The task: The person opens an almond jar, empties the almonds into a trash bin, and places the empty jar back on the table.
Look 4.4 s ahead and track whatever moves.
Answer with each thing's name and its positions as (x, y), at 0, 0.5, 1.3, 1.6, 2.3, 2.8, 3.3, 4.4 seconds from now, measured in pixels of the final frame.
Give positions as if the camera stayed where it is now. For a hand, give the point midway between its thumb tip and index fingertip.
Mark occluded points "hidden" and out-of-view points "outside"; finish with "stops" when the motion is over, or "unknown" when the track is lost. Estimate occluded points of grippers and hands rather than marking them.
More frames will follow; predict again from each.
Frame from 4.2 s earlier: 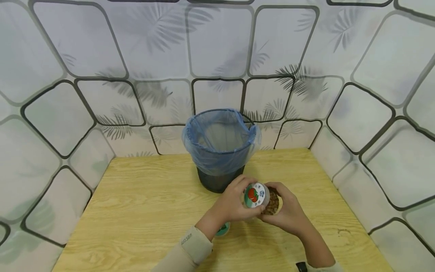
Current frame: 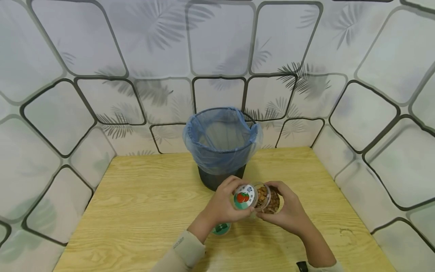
round lid with red fruit picture: (244, 196) (235, 199) (221, 201) (220, 201) (211, 201) (203, 201) (202, 203) (203, 206)
left hand: (252, 196) (244, 198) (229, 201) (227, 201) (217, 200) (209, 200) (207, 202) (208, 206)

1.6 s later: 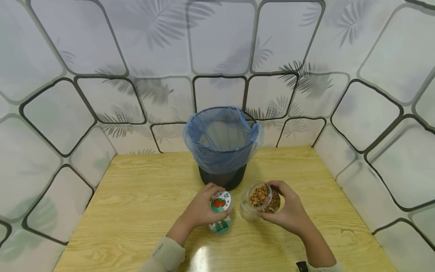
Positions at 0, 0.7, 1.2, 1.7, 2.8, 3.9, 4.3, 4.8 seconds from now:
round lid with red fruit picture: (220, 201) (212, 200) (204, 201) (203, 202) (203, 205) stops
left hand: (227, 201) (218, 200) (210, 200) (208, 201) (209, 205) (207, 203) (207, 191) (205, 179)

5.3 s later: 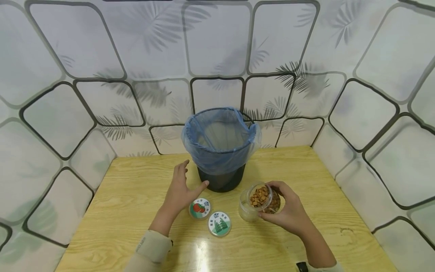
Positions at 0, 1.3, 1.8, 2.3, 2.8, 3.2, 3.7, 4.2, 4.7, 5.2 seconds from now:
left hand: (198, 170) (199, 155) (200, 151) (198, 147) (198, 144) (200, 140) (202, 136) (206, 131) (212, 128) (217, 127)

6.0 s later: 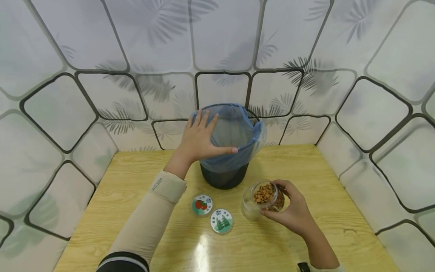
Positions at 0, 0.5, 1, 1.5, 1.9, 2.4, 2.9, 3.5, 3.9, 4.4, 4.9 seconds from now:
clear plastic almond jar: (268, 196) (269, 194) (271, 192) (272, 187) (277, 179) (279, 170) (280, 163) (281, 156) (282, 146) (279, 139) (275, 130)
right hand: (266, 196) (266, 194) (269, 192) (271, 187) (276, 179) (278, 171) (280, 165) (280, 157) (281, 146) (277, 139) (274, 130)

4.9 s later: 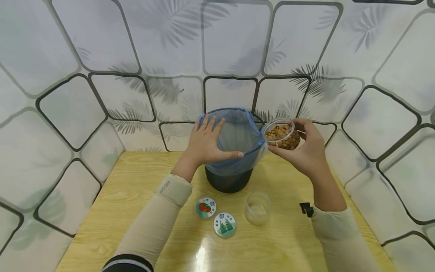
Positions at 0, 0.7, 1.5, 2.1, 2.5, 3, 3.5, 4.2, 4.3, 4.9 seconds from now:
clear plastic almond jar: (281, 134) (274, 123) (268, 121) (262, 121) (259, 121) (258, 122) stops
right hand: (280, 135) (271, 125) (265, 121) (260, 122) (258, 122) (257, 122) stops

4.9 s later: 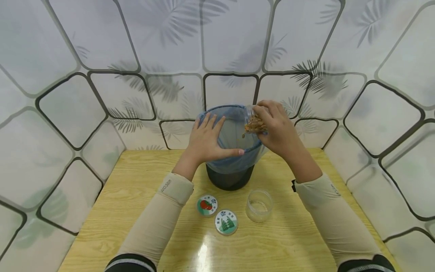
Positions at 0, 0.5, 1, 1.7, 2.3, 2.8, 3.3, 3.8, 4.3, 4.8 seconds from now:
clear plastic almond jar: (256, 119) (256, 120) (255, 120) (252, 120) (251, 122) (251, 122) (253, 122) (257, 123) (261, 124) (265, 124)
right hand: (255, 119) (256, 119) (256, 119) (255, 118) (252, 121) (253, 122) (255, 121) (260, 121) (267, 122) (269, 123)

